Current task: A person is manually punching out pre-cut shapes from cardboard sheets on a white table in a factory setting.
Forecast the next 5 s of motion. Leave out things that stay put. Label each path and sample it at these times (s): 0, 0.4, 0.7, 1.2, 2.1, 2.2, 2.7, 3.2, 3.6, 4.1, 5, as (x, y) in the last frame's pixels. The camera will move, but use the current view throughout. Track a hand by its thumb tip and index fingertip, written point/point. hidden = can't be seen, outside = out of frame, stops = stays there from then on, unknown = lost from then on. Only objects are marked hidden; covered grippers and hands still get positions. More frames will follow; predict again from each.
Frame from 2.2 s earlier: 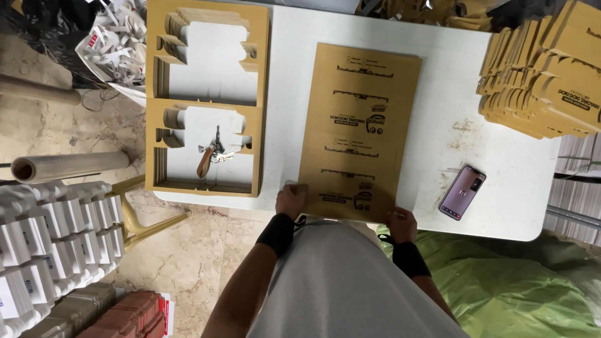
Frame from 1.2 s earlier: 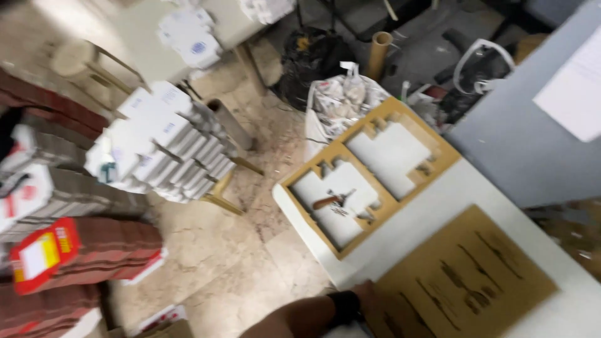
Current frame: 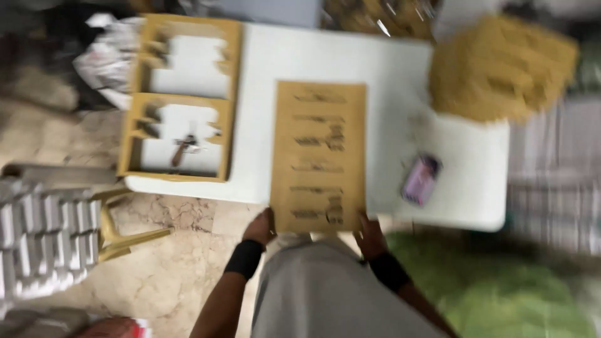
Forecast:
printed brown cardboard sheet: (319, 157) (316, 145) (318, 139) (312, 92) (311, 130) (310, 137) (309, 136) (308, 136) (306, 137) (306, 139) (304, 133)
left hand: (276, 235)/(268, 209) (271, 233)/(262, 209) (270, 230)/(260, 203) (270, 171)/(261, 147) (268, 194)/(264, 195) (268, 204)/(262, 204) (269, 203)/(261, 204) (269, 203)/(261, 205) (274, 204)/(268, 209) (278, 193)/(266, 196) (278, 197)/(264, 198)
right hand: (355, 230)/(359, 211) (357, 235)/(357, 215) (357, 229)/(357, 209) (351, 168)/(358, 156) (349, 203)/(360, 188) (333, 203)/(340, 194) (274, 193)/(287, 206) (276, 191)/(286, 203) (277, 191)/(286, 200) (281, 201)/(289, 206) (276, 181)/(285, 190)

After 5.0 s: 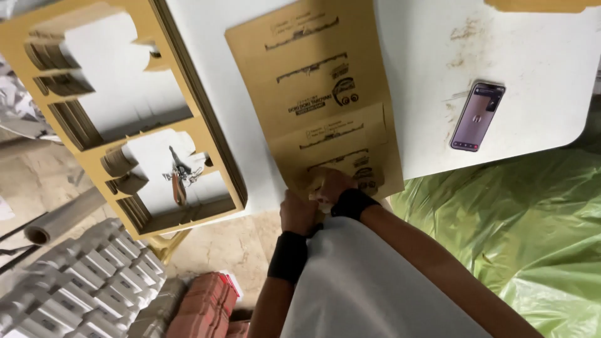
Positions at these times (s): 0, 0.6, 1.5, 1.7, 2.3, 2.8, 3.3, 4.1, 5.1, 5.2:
printed brown cardboard sheet: (317, 108) (316, 108) (316, 105) (315, 107) (315, 107) (320, 107) (321, 105) (315, 111) (317, 123) (319, 124)
left hand: (314, 198)/(298, 199) (294, 168)/(282, 168) (288, 154)/(282, 161) (285, 155)/(282, 163) (291, 164)/(284, 178) (290, 164)/(288, 173) (299, 164)/(288, 174) (300, 177)/(285, 179) (301, 195)/(272, 179) (329, 185)/(305, 165)
right hand: (308, 189)/(322, 197) (306, 191)/(322, 192) (289, 164)/(305, 172) (304, 175)/(313, 175) (300, 159)/(315, 167) (296, 179)/(315, 188) (295, 177)/(314, 186) (314, 188)/(321, 190) (393, 178)/(397, 181) (390, 182)/(387, 183)

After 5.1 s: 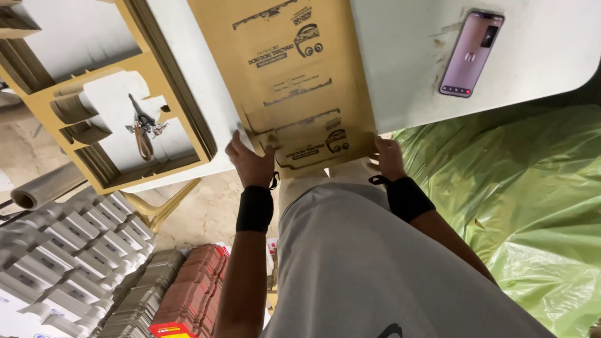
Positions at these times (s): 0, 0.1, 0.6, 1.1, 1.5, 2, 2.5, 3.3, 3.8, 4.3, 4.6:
left hand: (270, 149)/(237, 132) (296, 136)/(267, 112) (343, 145)/(343, 90) (344, 142)/(344, 90) (350, 143)/(347, 89) (347, 141)/(345, 95) (346, 140)/(347, 88) (343, 124)/(333, 84) (353, 117)/(321, 75) (353, 119)/(322, 76) (351, 110)/(323, 73)
right hand: (374, 134)/(380, 140) (369, 138)/(369, 142) (364, 139)/(364, 142) (357, 110)/(353, 124) (357, 103)/(349, 131) (373, 98)/(350, 131) (372, 109)/(348, 125) (370, 98)/(346, 114) (372, 103)/(351, 121) (361, 139)/(365, 135) (361, 110)/(368, 113)

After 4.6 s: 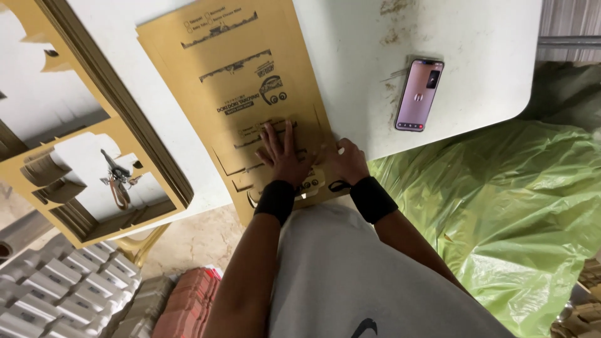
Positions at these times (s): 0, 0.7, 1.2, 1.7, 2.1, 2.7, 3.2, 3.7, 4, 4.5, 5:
left hand: (316, 153)/(287, 121) (310, 151)/(273, 114) (311, 153)/(281, 118) (312, 152)/(282, 118) (309, 157)/(280, 117) (307, 162)/(281, 119) (295, 121)/(234, 91) (289, 118)/(237, 89) (286, 121)/(235, 88) (291, 120)/(237, 88) (287, 128)/(235, 91)
right hand: (326, 150)/(334, 150) (317, 152)/(328, 161) (316, 152)/(325, 157) (307, 151)/(319, 157) (324, 132)/(323, 145) (323, 117)/(333, 119) (312, 99)/(321, 97) (297, 95)/(319, 85) (300, 93)/(317, 92) (298, 95)/(317, 94) (295, 98)/(316, 93)

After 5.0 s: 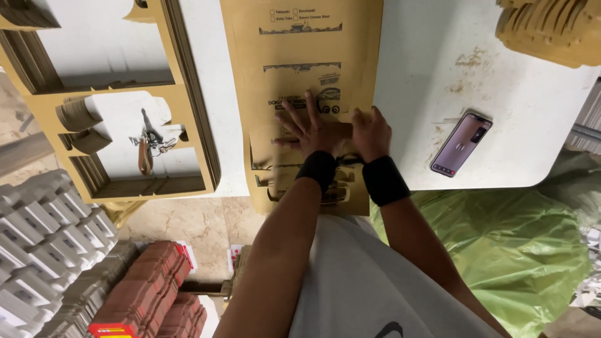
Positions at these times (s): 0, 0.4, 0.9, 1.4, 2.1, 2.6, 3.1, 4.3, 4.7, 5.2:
printed brown cardboard sheet: (302, 108) (304, 108) (307, 110) (305, 114) (316, 113) (315, 120) (312, 124) (322, 117) (329, 124) (323, 118)
left hand: (338, 137)/(304, 88) (343, 138)/(302, 97) (334, 130)/(264, 113) (319, 134)/(276, 119) (262, 115)/(251, 115) (266, 122)/(267, 122) (270, 124)/(274, 129) (290, 112)/(281, 113) (289, 117)/(291, 118) (286, 129)/(282, 125)
right hand: (352, 110)/(368, 110) (352, 107)/(360, 109) (348, 117)/(353, 121) (342, 133)/(349, 132) (363, 115)/(391, 97) (282, 152)/(295, 172) (280, 149)/(292, 170) (275, 153)/(301, 166) (277, 149)/(294, 154) (290, 156)/(296, 157)

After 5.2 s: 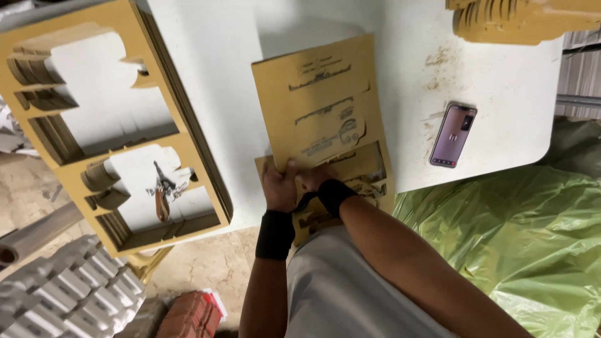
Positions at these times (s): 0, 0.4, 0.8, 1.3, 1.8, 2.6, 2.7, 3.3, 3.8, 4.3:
printed brown cardboard sheet: (325, 143) (322, 135) (320, 132) (320, 127) (326, 138) (329, 134) (329, 131) (328, 126) (324, 129) (317, 125)
die-cut brown cardboard box blank: hidden hidden (327, 183) (327, 183) (325, 182) (312, 181) (312, 180) (291, 278) outside (356, 279)
left hand: (293, 158)/(289, 156) (275, 157)/(255, 151) (292, 228)/(281, 227) (298, 234)/(296, 233) (314, 220)/(317, 223) (299, 212)/(296, 218) (298, 209)/(295, 211) (279, 307)/(264, 296) outside (305, 314)/(296, 282)
right hand: (301, 185)/(307, 184) (299, 180)/(303, 175) (389, 188)/(395, 194) (389, 203)/(394, 199) (408, 200)/(411, 206) (417, 186)/(416, 190) (416, 186)/(415, 190) (406, 202)/(399, 195) (391, 209)/(390, 198) (446, 243)/(379, 221)

